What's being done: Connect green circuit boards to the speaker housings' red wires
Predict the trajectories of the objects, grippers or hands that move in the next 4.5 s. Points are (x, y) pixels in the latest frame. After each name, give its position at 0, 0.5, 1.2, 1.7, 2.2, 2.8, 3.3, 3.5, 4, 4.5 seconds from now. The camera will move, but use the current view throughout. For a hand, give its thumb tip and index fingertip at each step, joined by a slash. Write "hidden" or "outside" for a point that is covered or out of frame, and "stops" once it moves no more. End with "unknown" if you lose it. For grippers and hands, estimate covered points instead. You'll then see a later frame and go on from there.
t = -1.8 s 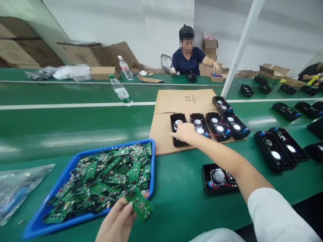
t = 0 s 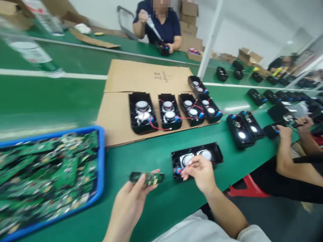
green circuit board: (147, 178) (152, 178) (159, 177) (164, 178) (159, 176) (166, 173) (166, 173) (167, 180) (191, 178) (188, 162)
right hand: (185, 168)/(186, 166) (164, 179)/(163, 180) (180, 167)/(176, 169) (181, 166)/(178, 169) (177, 175)/(177, 183) (171, 173)/(172, 183) (169, 175)/(169, 183) (184, 176)/(182, 176) (207, 162)/(204, 164) (202, 160)/(198, 163)

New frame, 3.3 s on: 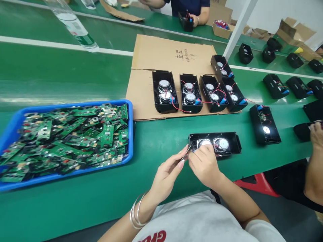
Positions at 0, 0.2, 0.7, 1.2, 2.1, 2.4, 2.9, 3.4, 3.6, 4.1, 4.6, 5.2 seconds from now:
green circuit board: hidden (201, 152) (249, 147) (248, 135) (257, 130) (262, 131) (260, 131) (263, 130) (262, 131) (254, 134) (252, 133) (249, 132)
left hand: (185, 162)/(189, 153) (186, 165)/(186, 157) (215, 167)/(212, 159) (208, 150)/(208, 144) (212, 151)/(212, 145) (213, 150)/(211, 150) (212, 150)/(211, 148) (214, 149)/(211, 150) (214, 150)/(212, 148) (213, 151)/(213, 148) (212, 148)/(209, 147) (214, 149)/(210, 149)
right hand: (189, 155)/(188, 162) (204, 158)/(201, 158) (225, 151)/(222, 152) (220, 148)/(216, 150) (218, 149)/(216, 151) (221, 147)/(217, 150) (218, 149)/(216, 149) (218, 150)/(219, 150) (218, 151)/(217, 152) (214, 149)/(216, 141) (219, 145)/(216, 146) (214, 148)/(214, 153)

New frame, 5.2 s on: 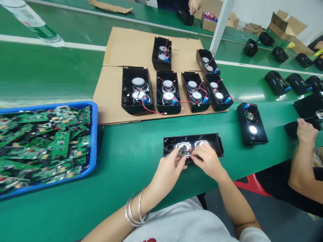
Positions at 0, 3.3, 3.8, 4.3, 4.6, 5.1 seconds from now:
black speaker housing: (138, 90) (160, 168) (170, 167) stops
green circuit board: (184, 151) hidden (251, 116) stops
green circuit board: hidden hidden hidden (31, 170) (12, 220) (42, 193)
left hand: (188, 157)/(186, 156) (143, 152)/(150, 153) (67, 132)/(71, 128) (27, 170)/(41, 160) (5, 222)/(39, 196) (47, 199)/(46, 186)

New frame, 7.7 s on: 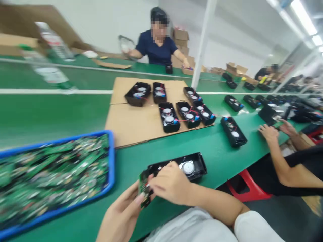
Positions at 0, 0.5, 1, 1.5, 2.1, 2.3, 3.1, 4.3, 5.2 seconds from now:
green circuit board: (145, 188) (143, 187) (147, 185) (145, 184) (132, 197) (130, 198) (145, 184) (148, 189) (141, 189)
left hand: (144, 193)/(145, 177) (146, 190)/(145, 176) (152, 190)/(149, 176) (154, 190)/(152, 177) (142, 193)/(138, 191) (141, 194)/(136, 190) (152, 184)/(149, 177) (151, 189)/(154, 180) (144, 190)/(143, 182)
right hand: (149, 184)/(155, 189) (151, 180)/(151, 186) (153, 180)/(152, 184) (164, 187)/(158, 173) (162, 185)/(162, 174) (165, 174)/(165, 177) (160, 173)/(158, 180) (153, 180)/(155, 179) (158, 174)/(157, 178)

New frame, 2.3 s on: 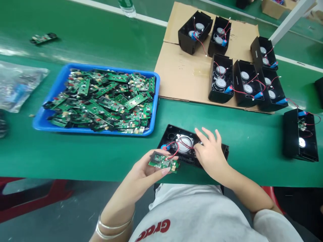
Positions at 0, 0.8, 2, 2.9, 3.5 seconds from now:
green circuit board: (164, 162) (179, 153) (180, 160) (174, 154) (183, 153)
left hand: (174, 166)/(170, 155) (185, 156)/(183, 146) (182, 161)/(188, 153) (176, 157)/(177, 149) (184, 153)/(190, 146)
right hand: (196, 149)/(195, 151) (195, 150)/(191, 154) (187, 156)/(188, 151) (191, 146)/(190, 150) (192, 151)/(195, 159)

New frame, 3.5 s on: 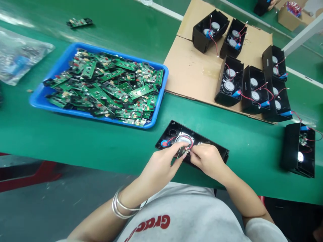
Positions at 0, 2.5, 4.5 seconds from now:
black speaker housing: (230, 81) (230, 157) (228, 154)
green circuit board: (182, 153) hidden (310, 147)
left hand: (183, 153)/(191, 146) (219, 139)/(223, 137) (126, 124)/(122, 122)
right hand: (192, 151)/(193, 160) (243, 139)/(242, 127) (203, 115)/(195, 102)

